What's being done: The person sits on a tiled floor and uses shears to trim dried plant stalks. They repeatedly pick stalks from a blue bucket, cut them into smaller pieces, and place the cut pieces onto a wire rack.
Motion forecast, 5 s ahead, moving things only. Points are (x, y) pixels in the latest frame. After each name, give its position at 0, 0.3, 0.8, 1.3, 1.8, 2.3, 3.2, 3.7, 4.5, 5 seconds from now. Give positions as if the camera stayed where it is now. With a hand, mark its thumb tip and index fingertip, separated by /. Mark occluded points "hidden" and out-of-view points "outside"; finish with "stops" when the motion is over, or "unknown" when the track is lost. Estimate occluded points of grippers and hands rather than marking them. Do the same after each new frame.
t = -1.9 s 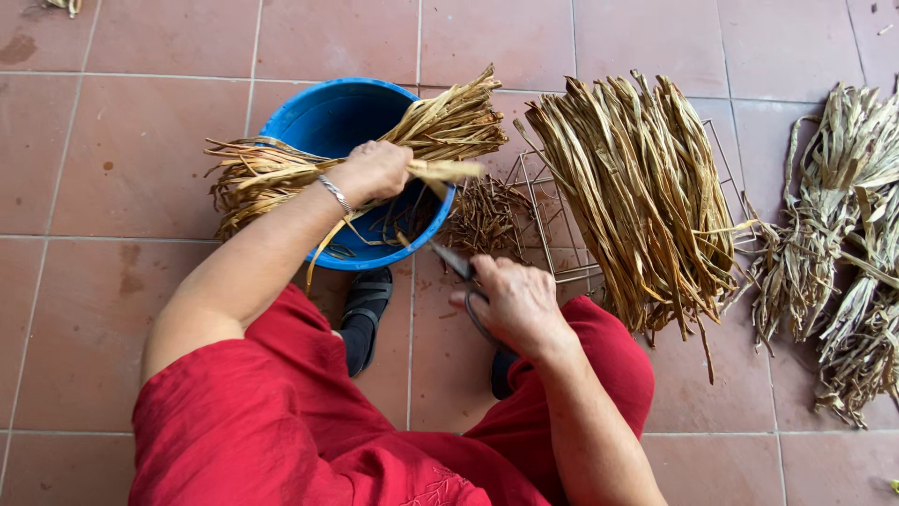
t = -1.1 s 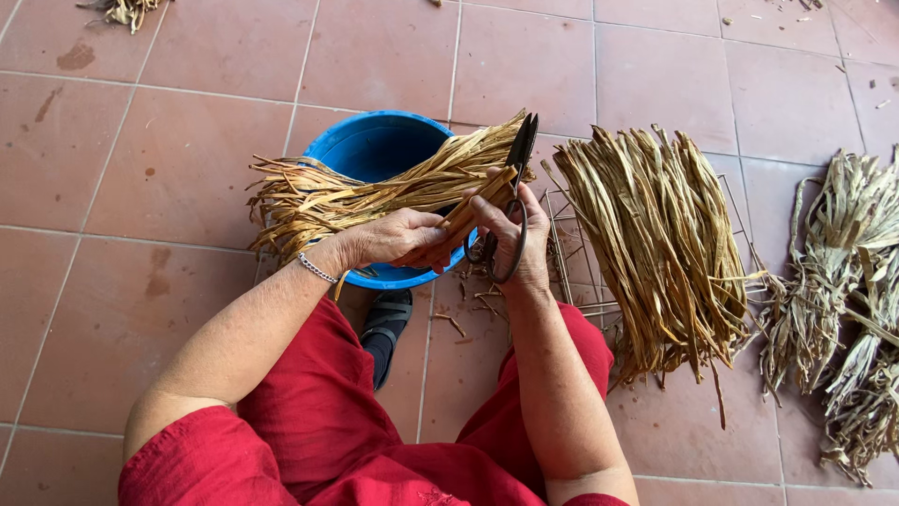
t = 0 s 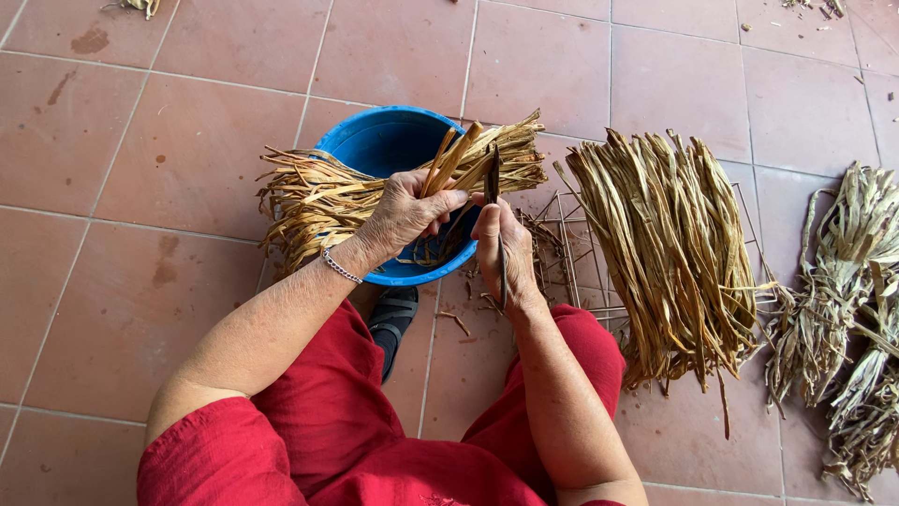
black metal shears: (496, 218) (495, 218) (507, 218) (496, 223) (489, 225) (490, 225) (511, 216) (502, 218) (547, 233) (535, 340)
small bunch of dried stalks: (435, 180) (440, 178) (438, 182) (433, 183) (433, 190) (439, 200) (470, 211) (469, 223) (456, 254) (417, 288)
left hand: (461, 193)/(459, 195) (464, 194)/(467, 207) (452, 176)/(456, 174) (443, 173)/(453, 186) (449, 181)/(455, 205) (450, 185)/(452, 210) (469, 198)/(475, 193) (483, 264)/(467, 221) (385, 203)/(426, 233) (328, 193)/(346, 205)
right hand: (493, 205)/(476, 197) (492, 209)/(475, 207) (501, 205)/(490, 192) (491, 207)/(483, 195) (481, 215)/(475, 204) (482, 216)/(476, 222) (483, 209)/(486, 208) (468, 217)/(475, 206) (513, 237)/(517, 234) (518, 352)/(530, 345)

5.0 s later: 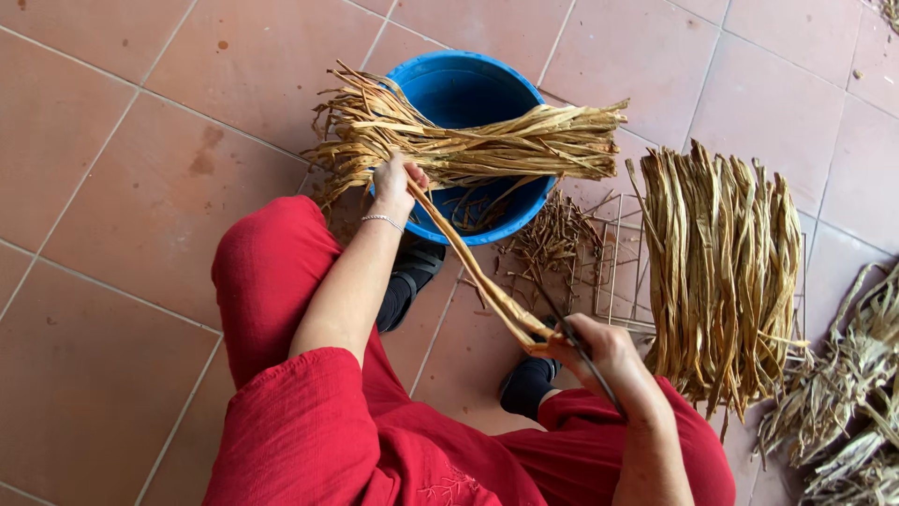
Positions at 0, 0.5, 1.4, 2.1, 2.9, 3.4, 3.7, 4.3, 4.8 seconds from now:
black metal shears: (573, 340) (522, 368) (580, 282) (595, 282) (565, 284) (551, 280) (558, 290) (667, 364) (590, 391)
small bunch of dried stalks: (464, 256) (442, 248) (508, 202) (494, 201) (489, 207) (500, 241) (497, 204) (597, 177) (827, 294)
left hand: (396, 133)/(411, 151) (502, 153)/(503, 161) (558, 195)/(559, 191) (540, 193)/(544, 191) (526, 167)/(534, 193) (511, 211)/(520, 247) (489, 199)/(516, 202) (682, 163)/(669, 167) (832, 276)/(811, 275)
right hand: (551, 347)/(565, 344) (496, 384)/(525, 363) (606, 275)/(564, 253) (625, 278)/(573, 254) (596, 273)/(537, 266) (582, 266)/(519, 272) (593, 276)/(532, 281) (709, 373)/(643, 335) (579, 382)/(596, 397)

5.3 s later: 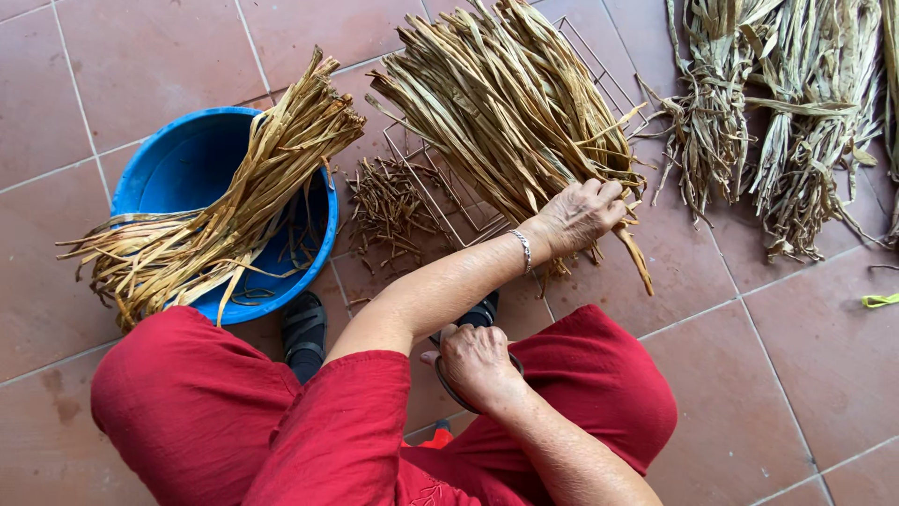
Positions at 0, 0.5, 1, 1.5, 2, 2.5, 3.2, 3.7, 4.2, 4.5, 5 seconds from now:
black metal shears: (452, 358) (453, 357) (460, 325) outside (298, 467) (96, 407) (432, 295) (442, 279) (462, 289) (453, 291) (456, 294)
left hand: (607, 212)/(607, 206) (609, 241)/(632, 231) (321, 160)/(327, 148) (238, 240)/(235, 229) (259, 240)/(256, 227) (258, 232)/(258, 226) (265, 282)/(268, 280) (317, 183)/(284, 154) (303, 187)/(300, 181) stops
right hand: (425, 359)/(458, 349) (428, 363)/(456, 351) (464, 351)/(463, 320) (136, 460)/(173, 427) (190, 410)/(227, 418) (88, 344)/(108, 419) (442, 318)/(440, 281) (450, 302)/(450, 266) (469, 312)/(472, 276) (462, 313)/(462, 277) (465, 314)/(468, 283)

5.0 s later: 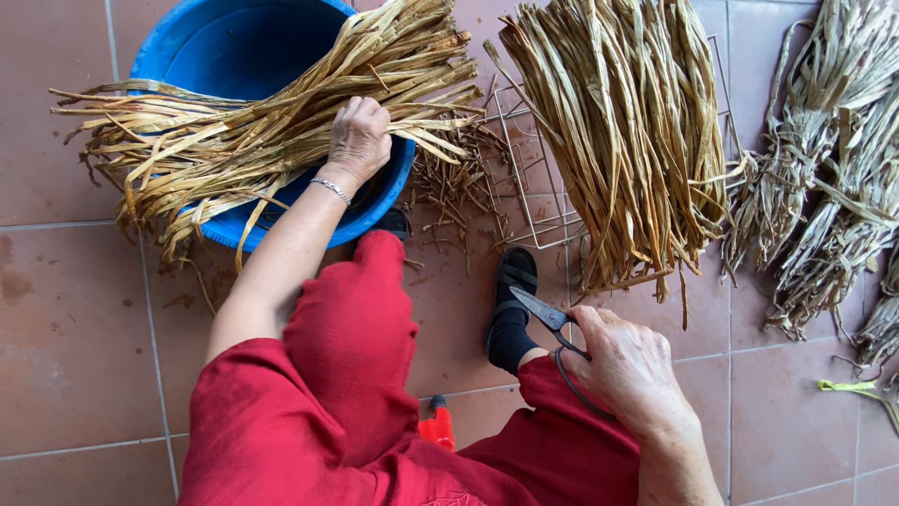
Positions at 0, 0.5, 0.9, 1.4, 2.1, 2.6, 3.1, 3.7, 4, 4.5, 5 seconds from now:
black metal shears: (559, 325) (554, 330) (549, 321) (562, 323) (613, 334) (703, 321) (680, 306) (650, 281) (642, 277) (639, 271) (699, 290)
small bunch of dried stalks: (377, 126) (379, 152) (378, 125) (365, 115) (545, 196) (596, 307) (598, 296) (577, 267) (563, 258) (569, 270) (590, 271)
left hand: (383, 130)/(385, 124) (391, 152)/(392, 149) (386, 128)/(389, 114) (390, 127)/(379, 109) (537, 211)/(549, 204) (569, 303)/(576, 310) (565, 310)/(583, 293) (570, 275)/(565, 271) (555, 262)/(551, 261) (545, 284)/(557, 282) (492, 236)/(502, 282)
right hand: (568, 350)/(573, 317) (562, 360)/(566, 315) (556, 347)/(560, 305) (549, 346)/(570, 319) (661, 350)/(590, 290) (660, 307)/(662, 297) (627, 299)/(646, 284) (603, 276)/(617, 255) (600, 272)/(617, 250) (590, 274)/(606, 249) (640, 274)/(668, 249)

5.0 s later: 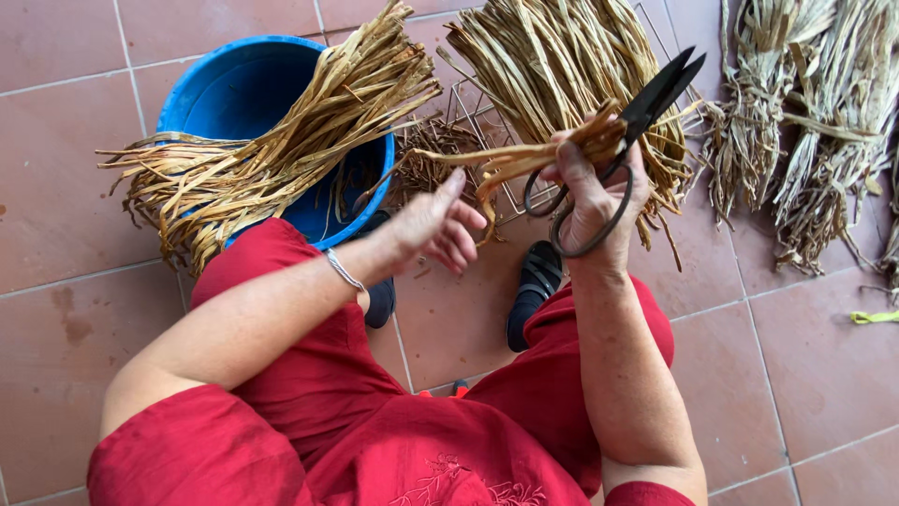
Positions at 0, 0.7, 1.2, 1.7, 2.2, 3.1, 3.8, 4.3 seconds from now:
black metal shears: (615, 148) (465, 301) (454, 325) (508, 211) (516, 201) (481, 224) (510, 212) (471, 210)
small bunch of dried stalks: (527, 157) (401, 170) (389, 158) (423, 129) (446, 166) (385, 134) (378, 135) (394, 163)
left hand: (456, 167)/(478, 215) (377, 81)/(395, 88) (373, 54)/(396, 57) (444, 122)/(450, 114) (469, 168)/(471, 149) (413, 121)/(415, 120) (391, 111)/(406, 126) (409, 133)/(424, 164)
right hand: (564, 145)/(585, 124) (464, 318)/(453, 294) (459, 337)/(448, 319) (485, 237)/(496, 190) (490, 216)/(519, 178) (496, 212)/(460, 221) (527, 189)/(484, 210) (480, 192)/(443, 193)

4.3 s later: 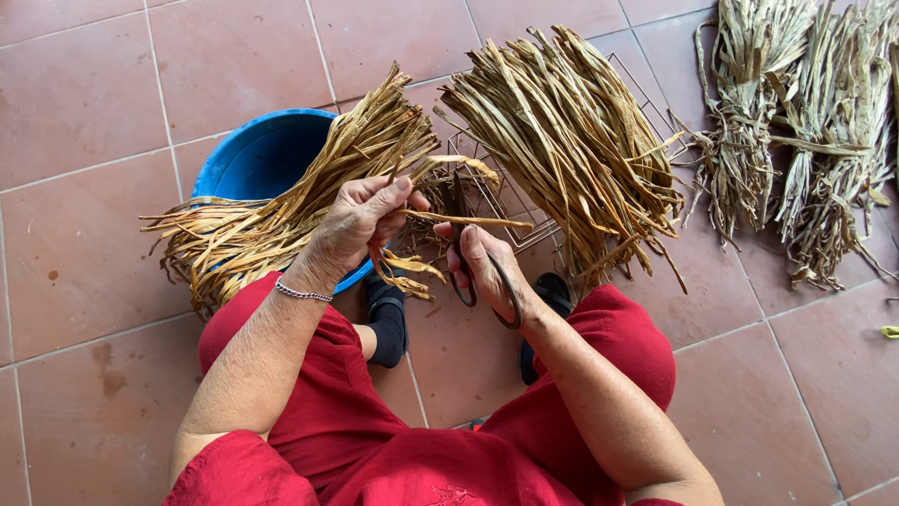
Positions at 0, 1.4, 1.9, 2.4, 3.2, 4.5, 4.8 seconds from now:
black metal shears: (466, 246) (505, 242) (481, 337) (497, 343) (520, 364) (525, 351) (524, 345)
small bunch of dried stalks: (393, 208) (368, 190) (390, 150) hidden hidden hidden hidden
left hand: (405, 182)/(420, 208) (380, 180)/(397, 186) (401, 137)/(407, 138) unknown
right hand: (471, 228)/(442, 232) (516, 220)/(477, 244) (458, 352)/(493, 340) (477, 362)/(512, 345) (501, 384)/(534, 365) (506, 371)/(537, 352) (513, 367)/(537, 346)

